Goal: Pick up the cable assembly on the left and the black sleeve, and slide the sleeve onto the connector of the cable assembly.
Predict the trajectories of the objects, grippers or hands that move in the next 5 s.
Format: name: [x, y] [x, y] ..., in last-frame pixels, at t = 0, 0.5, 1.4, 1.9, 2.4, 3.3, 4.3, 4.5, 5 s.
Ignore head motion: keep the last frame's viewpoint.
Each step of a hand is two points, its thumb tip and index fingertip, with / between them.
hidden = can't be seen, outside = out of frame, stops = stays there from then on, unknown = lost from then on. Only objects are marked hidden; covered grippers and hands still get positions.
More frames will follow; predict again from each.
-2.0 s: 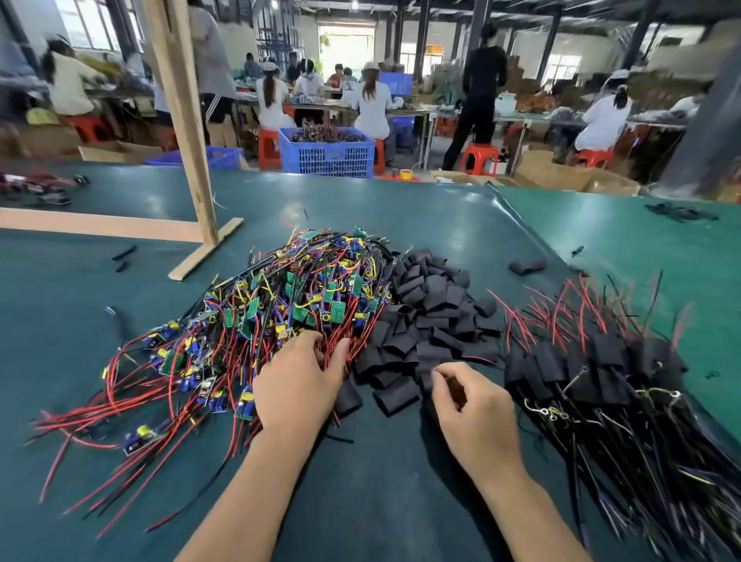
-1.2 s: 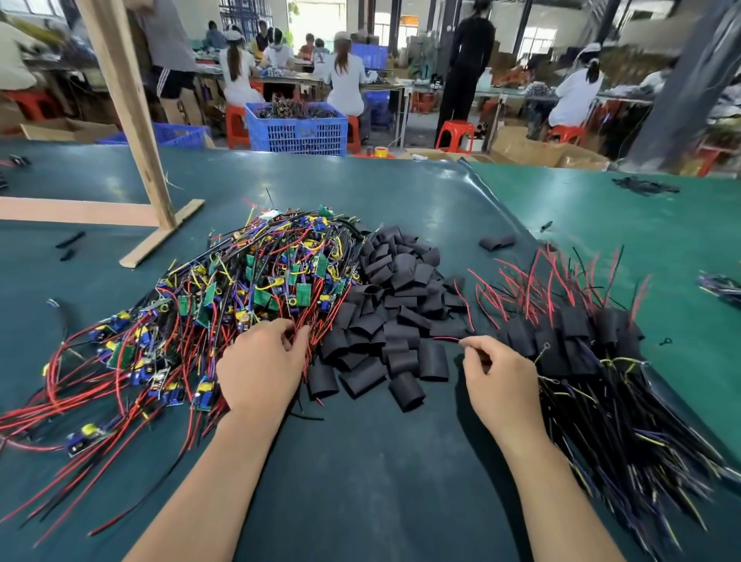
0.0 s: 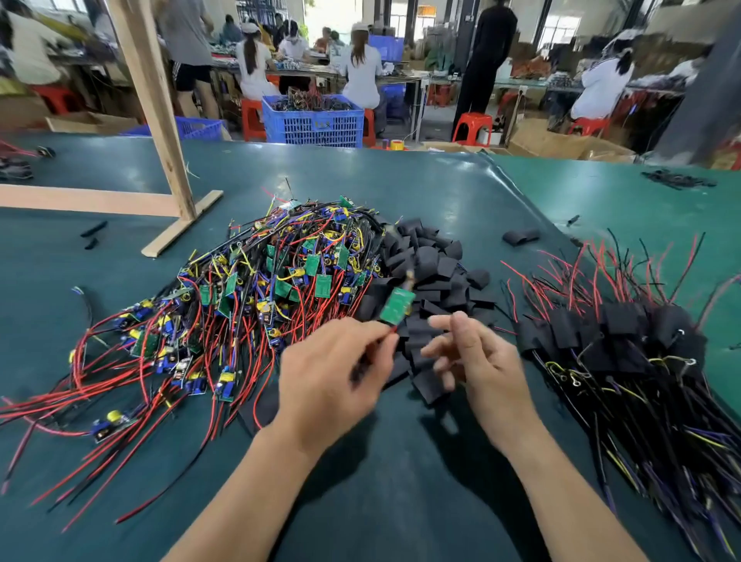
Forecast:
cable assembly with circuit board: [396, 307] [486, 314] [523, 312] [490, 324] [517, 328] [527, 324] [455, 333] [427, 335] [419, 337]
black sleeve: [395, 369] [395, 369] [391, 370] [393, 374] [372, 337] [364, 322] [399, 350] [394, 344] [392, 346]
left hand: [389, 334]/[386, 332] [394, 368]/[378, 337] [403, 377]/[403, 347] [414, 390]/[403, 358] [378, 343]/[377, 312] [376, 334]/[364, 300] [408, 360]/[402, 328] [401, 355]/[393, 320] [402, 352]/[397, 323]
right hand: [452, 314]/[428, 327] [500, 309]/[484, 302] [513, 310]/[525, 288] [470, 324]/[477, 309] [481, 318]/[506, 309] [483, 320]/[503, 309] [435, 337]/[446, 322] [439, 341]/[436, 321] [424, 352]/[429, 329]

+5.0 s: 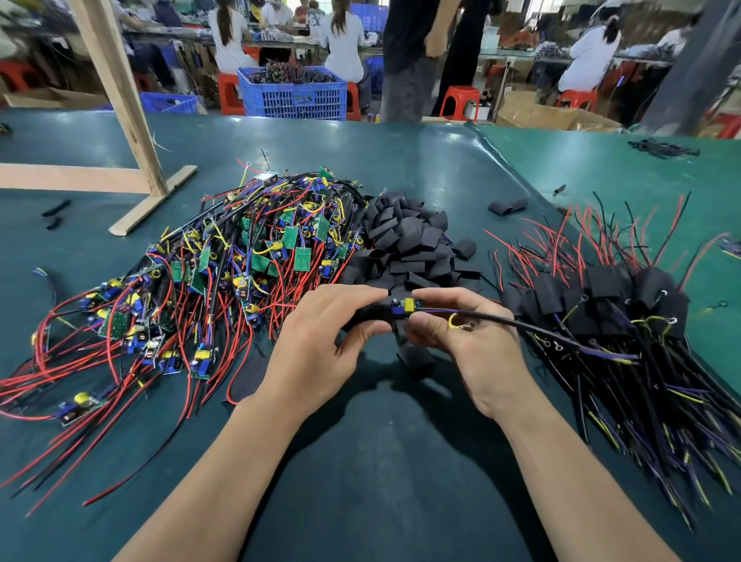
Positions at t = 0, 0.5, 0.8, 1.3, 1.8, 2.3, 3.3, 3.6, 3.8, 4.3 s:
cable assembly with circuit board: [402, 306] [401, 316] [404, 317] [399, 313] [399, 313] [401, 311] [393, 313] [392, 315] [387, 309] [386, 312]
right hand: [407, 321]/[412, 297] [409, 332]/[410, 311] [409, 334]/[409, 314] [403, 330]/[404, 308] [403, 330]/[400, 303] [413, 320]/[415, 309] [412, 310]/[404, 312] [404, 311]/[404, 323] [413, 310]/[406, 296] [436, 298]/[419, 302]

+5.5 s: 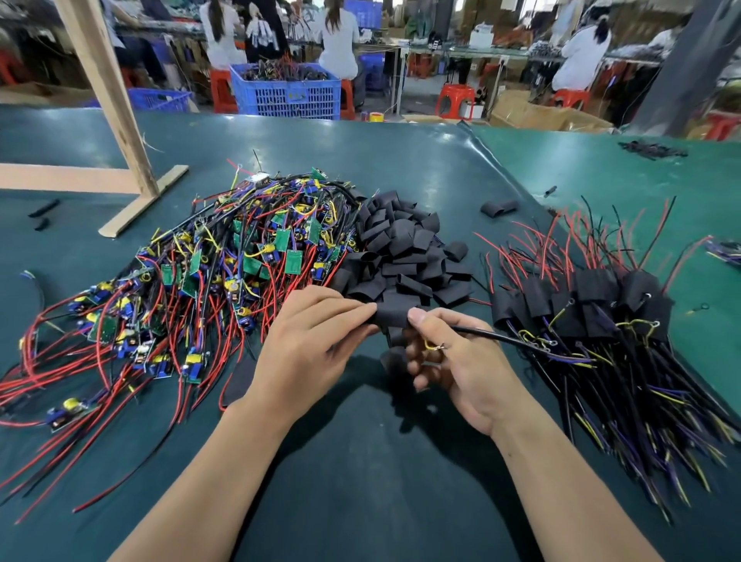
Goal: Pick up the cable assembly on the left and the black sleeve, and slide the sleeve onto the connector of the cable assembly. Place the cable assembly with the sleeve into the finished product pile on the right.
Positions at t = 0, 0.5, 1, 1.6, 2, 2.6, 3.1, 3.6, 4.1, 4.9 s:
cable assembly with circuit board: [396, 315] [389, 318] [526, 275] [537, 297] stops
black sleeve: [393, 315] [384, 316] [521, 268] [537, 294] stops
cable assembly with circuit board: hidden hidden hidden hidden hidden hidden [241, 288] [244, 279] [295, 279] [418, 309]
left hand: [368, 321]/[367, 301] [376, 321]/[369, 294] [358, 314]/[364, 293] [356, 314]/[364, 297] [355, 316]/[366, 298] [334, 324]/[323, 302] [255, 299]/[234, 281] [247, 276]/[232, 253] [299, 275]/[298, 263] [375, 327]/[351, 319]
right hand: [406, 312]/[405, 334] [403, 317]/[391, 337] [545, 268]/[526, 291] [532, 301]/[506, 286] [490, 297]/[467, 300] [427, 315]/[419, 320] [414, 318]/[406, 326] [417, 314]/[411, 322] [413, 315]/[406, 319] [481, 277]/[476, 284]

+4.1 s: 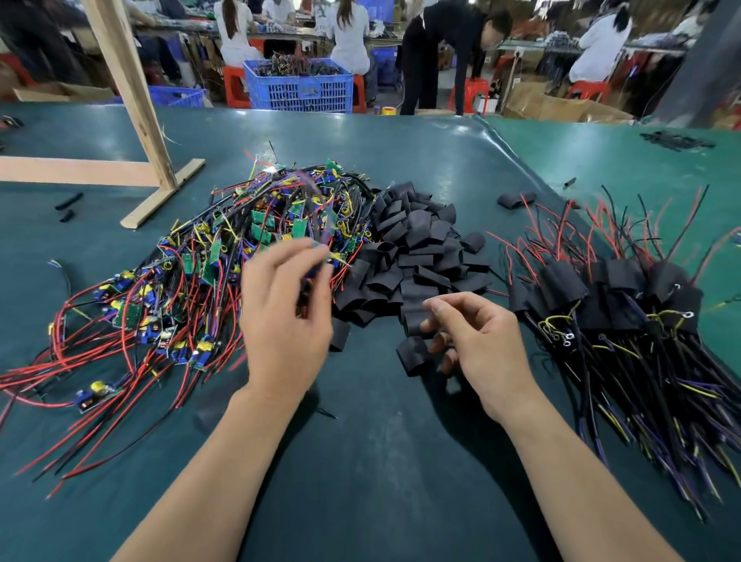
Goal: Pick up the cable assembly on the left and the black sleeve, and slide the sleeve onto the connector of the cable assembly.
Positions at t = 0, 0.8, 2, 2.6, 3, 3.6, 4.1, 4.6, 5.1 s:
cable assembly with circuit board: [315, 267] [438, 298] [507, 268] [512, 272] [513, 274] [458, 291] [493, 269] [529, 268] [550, 264]
black sleeve: [413, 355] [413, 355] [413, 355] [413, 355] [403, 364] [413, 347] [420, 342] [407, 344] [383, 297]
cable assembly with circuit board: hidden [374, 329] [246, 278] [242, 309] stops
left hand: [319, 262]/[317, 250] [394, 315]/[370, 308] [250, 267]/[235, 261] [407, 331]/[401, 324] [410, 336]/[400, 335] [409, 345]/[422, 319] [400, 344]/[405, 333] [416, 350]/[417, 326] [388, 310]/[380, 275]
right hand: [431, 304]/[424, 308] [503, 265]/[498, 272] [517, 267]/[520, 254] [523, 279]/[527, 257] [524, 280]/[529, 258] [446, 302]/[451, 280] [482, 275]/[501, 255] [498, 269]/[523, 240] [518, 258]/[543, 247]

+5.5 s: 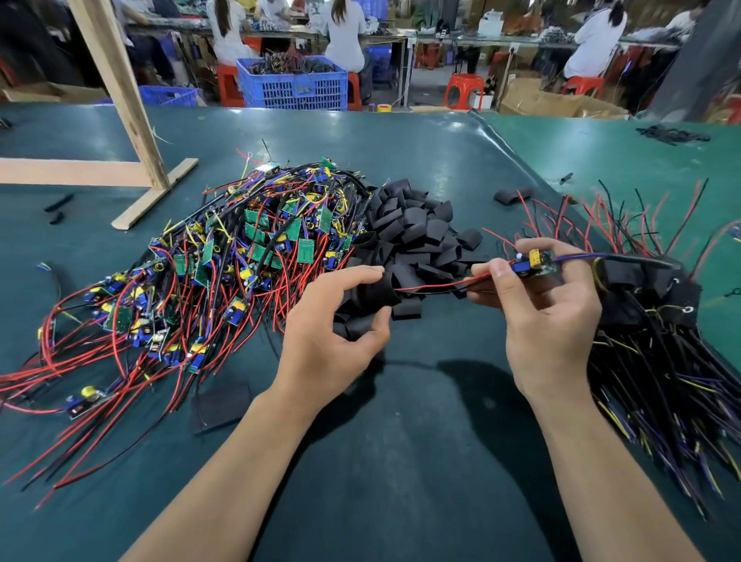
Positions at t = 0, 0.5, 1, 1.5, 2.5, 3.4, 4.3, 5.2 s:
cable assembly with circuit board: [531, 263] [468, 283] [428, 296] [417, 294] [399, 309] [396, 307] [399, 314] [396, 297]
black sleeve: [375, 292] [391, 316] [395, 313] [391, 313] [389, 316] [386, 313] [393, 316] [392, 297]
left hand: [383, 309]/[374, 272] [400, 329]/[400, 289] [403, 327]/[398, 287] [402, 325]/[397, 286] [403, 324]/[403, 280] [399, 321]/[389, 273] [408, 329]/[395, 269] [395, 315]/[394, 278]
right hand: [498, 261]/[523, 247] [435, 291]/[455, 274] [441, 281]/[426, 274] [433, 280]/[428, 280] [417, 293]/[390, 317] [445, 286]/[432, 285] [439, 285]/[440, 292] [416, 303]/[416, 299]

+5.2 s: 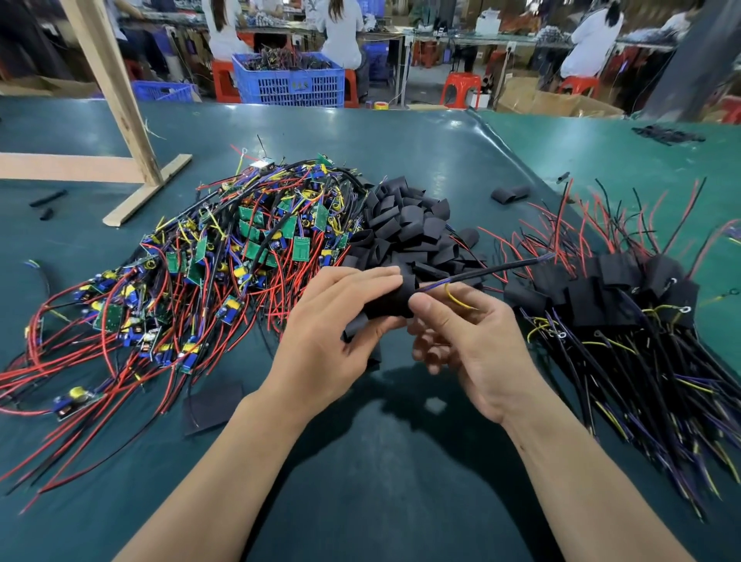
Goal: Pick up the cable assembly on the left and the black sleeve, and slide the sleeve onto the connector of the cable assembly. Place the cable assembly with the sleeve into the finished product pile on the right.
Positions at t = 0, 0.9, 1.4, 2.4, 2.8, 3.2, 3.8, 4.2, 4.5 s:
cable assembly with circuit board: [394, 297] [527, 291] [550, 286] [550, 286] [550, 286] [550, 286] [550, 286] [550, 286] hidden
black sleeve: [389, 297] [521, 290] [549, 286] [549, 286] [549, 286] [549, 286] [549, 286] [549, 286] hidden
cable assembly with circuit board: [229, 309] [229, 309] [229, 309] [260, 267] [390, 310] [406, 303] [470, 271] [477, 271] [498, 278]
black sleeve: hidden [367, 352] [367, 352] [367, 352] [367, 352] [367, 352] [363, 349] [358, 349] [353, 342]
left hand: [392, 314]/[392, 277] [376, 292]/[378, 278] [331, 294]/[325, 286] [259, 255]/[264, 249] [381, 307]/[386, 284] [371, 303]/[373, 294] [397, 354]/[372, 338] [382, 354]/[377, 322] [369, 348]/[372, 314]
right hand: [414, 302]/[414, 299] [565, 280]/[550, 280] [487, 285]/[474, 275] [437, 300]/[424, 298] [408, 308]/[391, 299] [430, 301]/[423, 286] [465, 286]/[475, 258] [476, 279]/[482, 259] [491, 263]/[502, 257]

